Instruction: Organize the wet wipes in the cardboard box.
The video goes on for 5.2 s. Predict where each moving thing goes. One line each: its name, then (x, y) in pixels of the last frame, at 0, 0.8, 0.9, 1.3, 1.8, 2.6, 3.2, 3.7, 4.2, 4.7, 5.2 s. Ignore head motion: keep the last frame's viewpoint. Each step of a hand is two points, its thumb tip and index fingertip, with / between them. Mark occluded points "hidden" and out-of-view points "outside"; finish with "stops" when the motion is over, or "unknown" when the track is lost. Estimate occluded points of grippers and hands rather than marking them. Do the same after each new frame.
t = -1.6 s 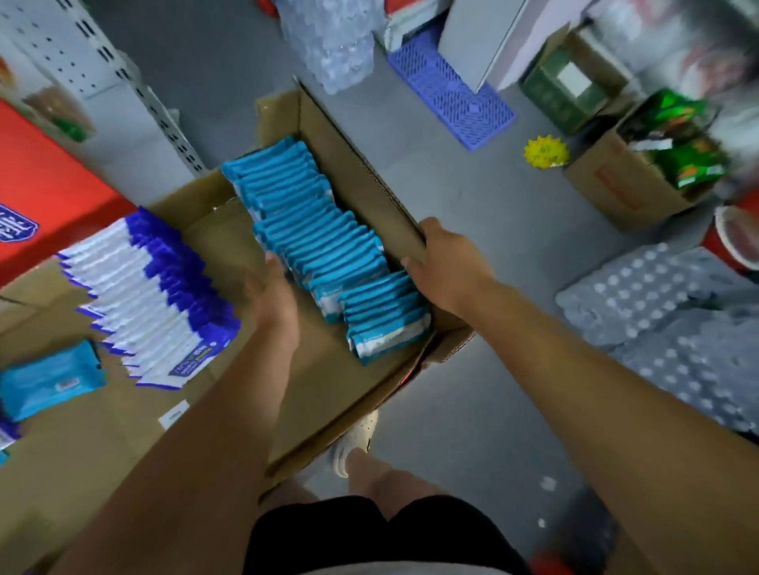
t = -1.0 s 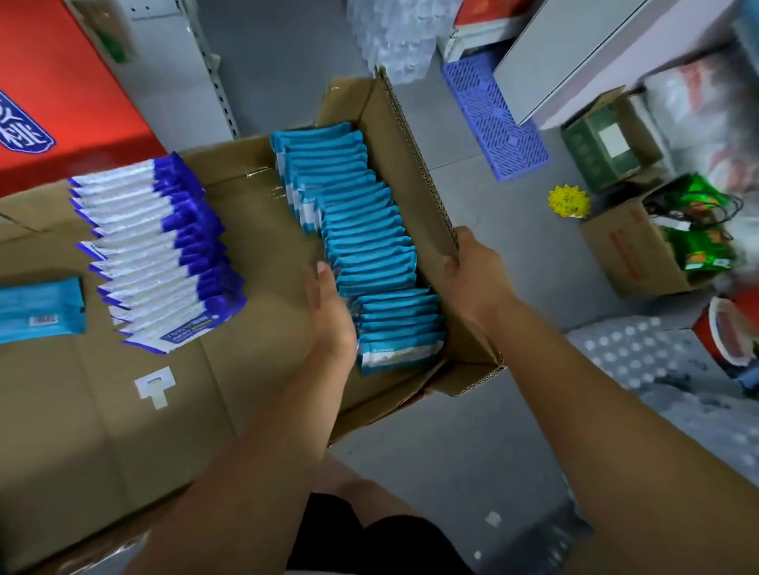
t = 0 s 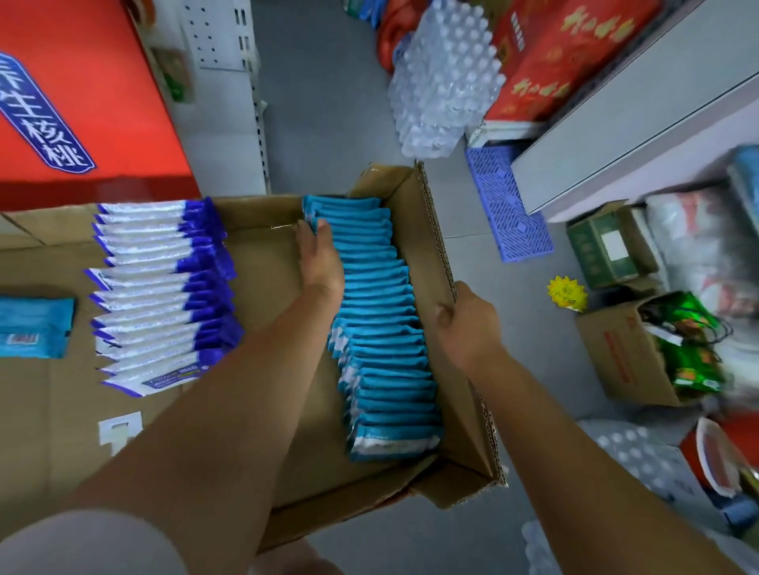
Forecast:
left hand: (321, 212)/(302, 220) (336, 258)/(328, 240) (319, 296)/(299, 261) (92, 470)/(89, 420) outside outside outside outside outside outside outside
right hand: (446, 304)/(450, 295) (444, 315)/(454, 287) (436, 327)/(457, 288) (248, 432)/(261, 377) outside outside outside outside outside outside outside

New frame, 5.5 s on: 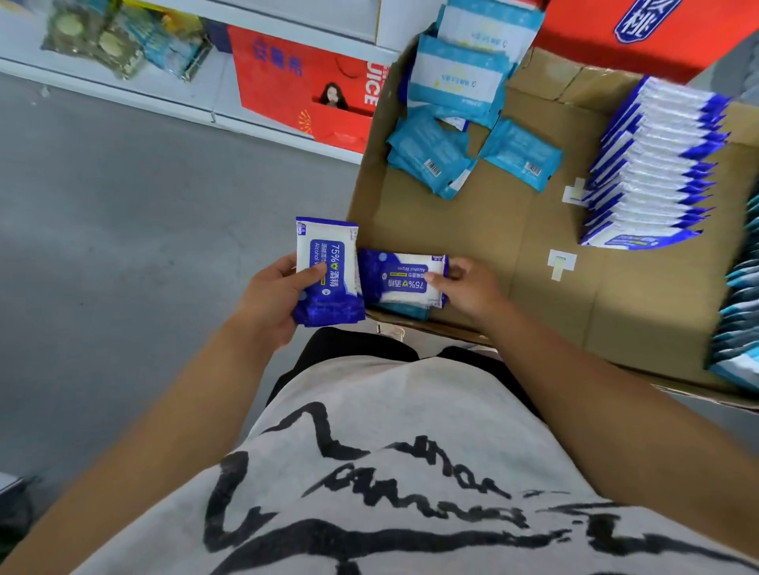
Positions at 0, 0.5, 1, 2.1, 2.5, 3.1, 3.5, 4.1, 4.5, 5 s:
purple and white wipe pack: (328, 272) (426, 248) hidden hidden hidden hidden hidden hidden hidden hidden
purple and white wipe pack: (403, 279) (507, 289) (568, 291) (657, 263) (634, 261) stops
teal wet wipe pack: hidden hidden (405, 288) (405, 288) (405, 288) (401, 283) (456, 259) (489, 269) (528, 266) (522, 226)
teal wet wipe pack: hidden hidden hidden hidden hidden hidden hidden (442, 251) (447, 260) (445, 221)
left hand: (325, 266)/(319, 259) (424, 221)/(426, 228) (593, 273)/(588, 275) (455, 331)/(434, 309) (371, 284)/(364, 265) (341, 263)/(348, 259) (338, 261)/(349, 255) (444, 252)/(447, 261) (431, 249)/(438, 248) (433, 202)/(442, 202)
right hand: (424, 274)/(433, 271) (548, 261)/(547, 247) (659, 253)/(645, 261) (604, 276)/(609, 240) (481, 277)/(481, 265) (410, 292)/(422, 278) (457, 263)/(465, 271) (487, 271)/(474, 268) (518, 270)/(512, 264) (521, 234)/(518, 223)

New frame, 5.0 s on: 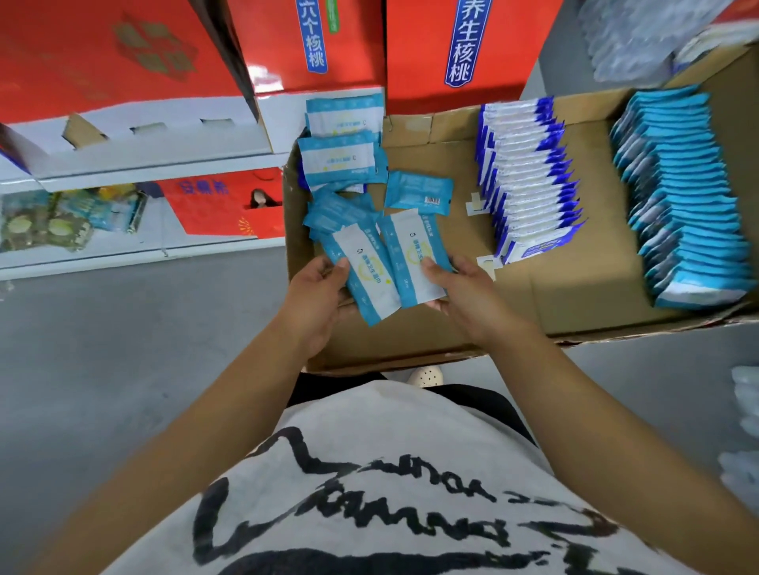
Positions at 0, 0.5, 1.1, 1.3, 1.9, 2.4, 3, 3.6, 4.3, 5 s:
teal wet wipe pack: (415, 256) (351, 255) (287, 264) (274, 263) (263, 280) (261, 302) (256, 307) hidden hidden hidden
teal wet wipe pack: (362, 273) (322, 278) hidden hidden hidden hidden hidden hidden hidden hidden
teal wet wipe pack: (338, 212) (338, 212) (340, 216) (341, 222) (342, 243) (343, 314) (346, 287) (285, 280) (271, 280) (281, 285)
teal wet wipe pack: hidden hidden hidden hidden (348, 222) (348, 222) (348, 222) (348, 222) (344, 226) (370, 262)
left hand: (344, 263)/(354, 259) (320, 255)/(327, 256) (276, 266)/(277, 262) (266, 266)/(265, 262) (254, 283)/(251, 279) (250, 305)/(250, 301) (246, 305)/(245, 297) (268, 264)/(262, 265) (255, 263)/(248, 265) (264, 268)/(256, 267)
right hand: (424, 261)/(422, 252) (382, 258)/(367, 256) (342, 222)/(363, 205) (342, 238)/(362, 217) (333, 261)/(352, 254) (351, 315)/(369, 305) (355, 284)/(359, 288) (326, 246)/(330, 249) (340, 256)/(362, 256) (383, 270)/(389, 266)

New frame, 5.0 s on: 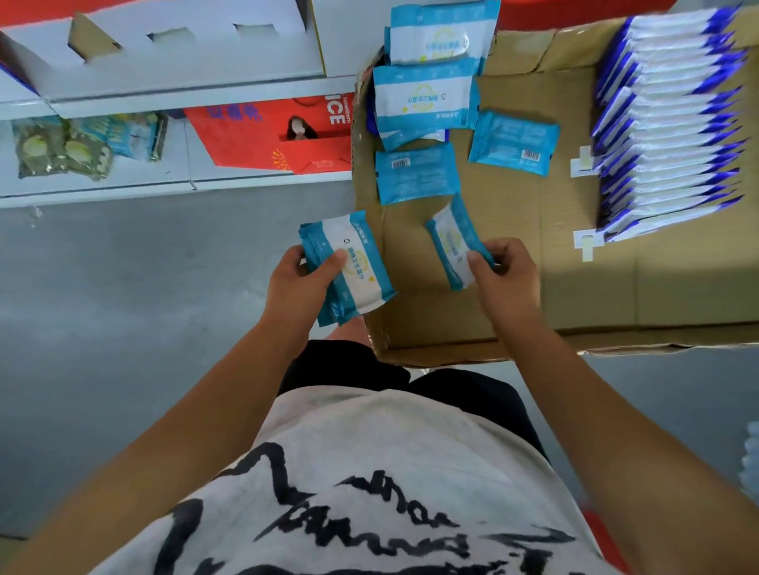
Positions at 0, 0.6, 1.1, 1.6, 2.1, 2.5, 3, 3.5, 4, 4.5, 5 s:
teal wet wipe pack: (350, 263) (372, 266) hidden hidden hidden hidden hidden hidden hidden hidden hidden
teal wet wipe pack: (458, 242) (424, 270) (362, 243) (339, 241) (355, 269) (346, 297) (361, 304) (502, 346) hidden hidden hidden
teal wet wipe pack: (417, 173) (417, 173) (412, 173) (417, 231) (442, 275) (413, 278) (456, 282) (632, 378) (623, 414) (713, 348) outside
left hand: (337, 248)/(324, 243) (388, 260)/(377, 244) (344, 245)/(330, 240) (324, 243)/(310, 239) (340, 275)/(325, 267) (330, 305)/(311, 292) (345, 317)/(325, 300) (494, 367)/(468, 333) (647, 391)/(613, 376) outside/(716, 299) outside/(752, 185)
right hand: (473, 253)/(480, 248) (414, 225)/(426, 227) (411, 177)/(419, 157) (414, 228)/(437, 214) (429, 274)/(447, 265) (419, 294)/(448, 284) (471, 301)/(479, 291) (683, 372)/(649, 333) (692, 391)/(659, 381) outside/(735, 314) outside

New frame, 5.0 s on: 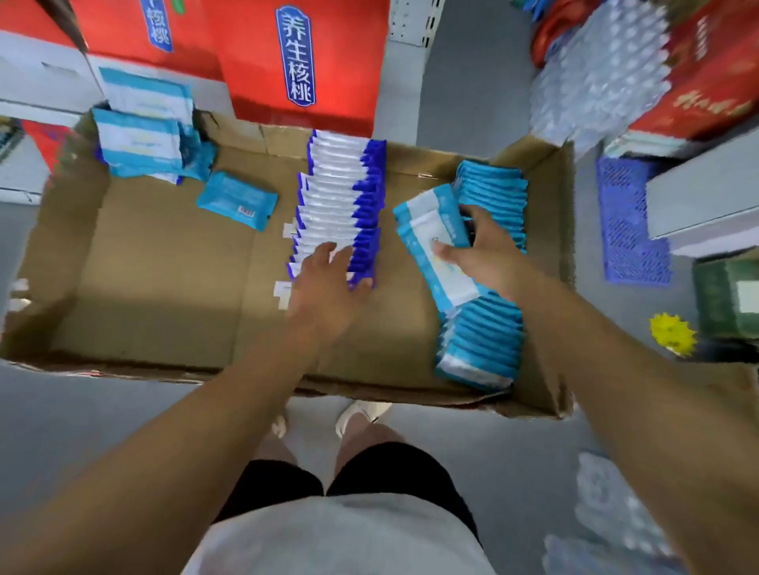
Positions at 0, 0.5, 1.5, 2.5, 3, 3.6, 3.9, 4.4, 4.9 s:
teal wet wipe pack: (441, 249) (407, 184) (427, 200) stops
bunch of teal wipe packs: (144, 122) (144, 122) (144, 122) (145, 153) (76, 230) (66, 270) (97, 260) (83, 249) (64, 263)
teal wet wipe pack: hidden hidden hidden hidden (8, 229) outside outside outside outside
left hand: (373, 277)/(349, 253) (331, 276)/(319, 232) (52, 236)/(41, 213) (49, 224)/(53, 204) (9, 228)/(45, 222) outside/(35, 241) outside/(14, 213) outside/(12, 224) (19, 230)/(42, 228)
right hand: (430, 247)/(448, 216) (416, 194)/(406, 150) (156, 199)/(172, 158) (125, 164)/(169, 151) (57, 232)/(93, 222) (51, 283)/(71, 266) (59, 276)/(86, 251) (43, 259)/(76, 233) (93, 232)/(85, 240)

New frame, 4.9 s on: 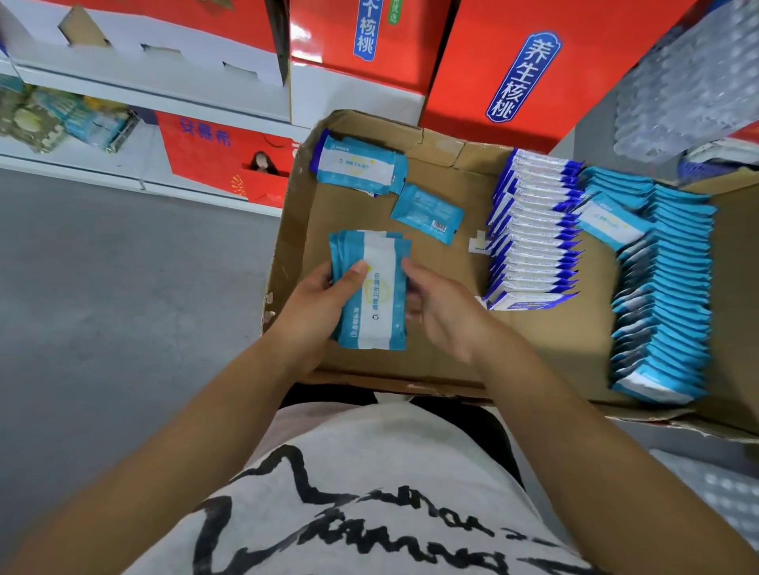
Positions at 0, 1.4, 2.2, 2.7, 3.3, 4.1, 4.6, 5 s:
bunch of teal wipe packs: (372, 290) (277, 325) (269, 286) (279, 265) (228, 246) (234, 256) (283, 289) (289, 301)
teal wet wipe pack: (427, 213) (351, 336) (368, 286) (322, 294) (285, 277) (285, 280) (320, 306) hidden
teal wet wipe pack: (359, 165) (359, 165) (359, 165) (359, 165) (357, 170) (385, 273) (356, 306) (340, 309)
left hand: (363, 263)/(370, 259) (265, 308)/(267, 311) (259, 263)/(262, 266) (306, 272)/(300, 260) (260, 259)/(253, 258) (269, 263)/(254, 254) (313, 291)/(292, 272) (319, 282)/(309, 271)
right hand: (398, 262)/(382, 267) (372, 335)/(386, 316) (393, 272)/(399, 258) (307, 242)/(326, 248) (359, 172)/(395, 154) (406, 253)/(404, 249) (358, 264)/(359, 278) (344, 266)/(333, 283)

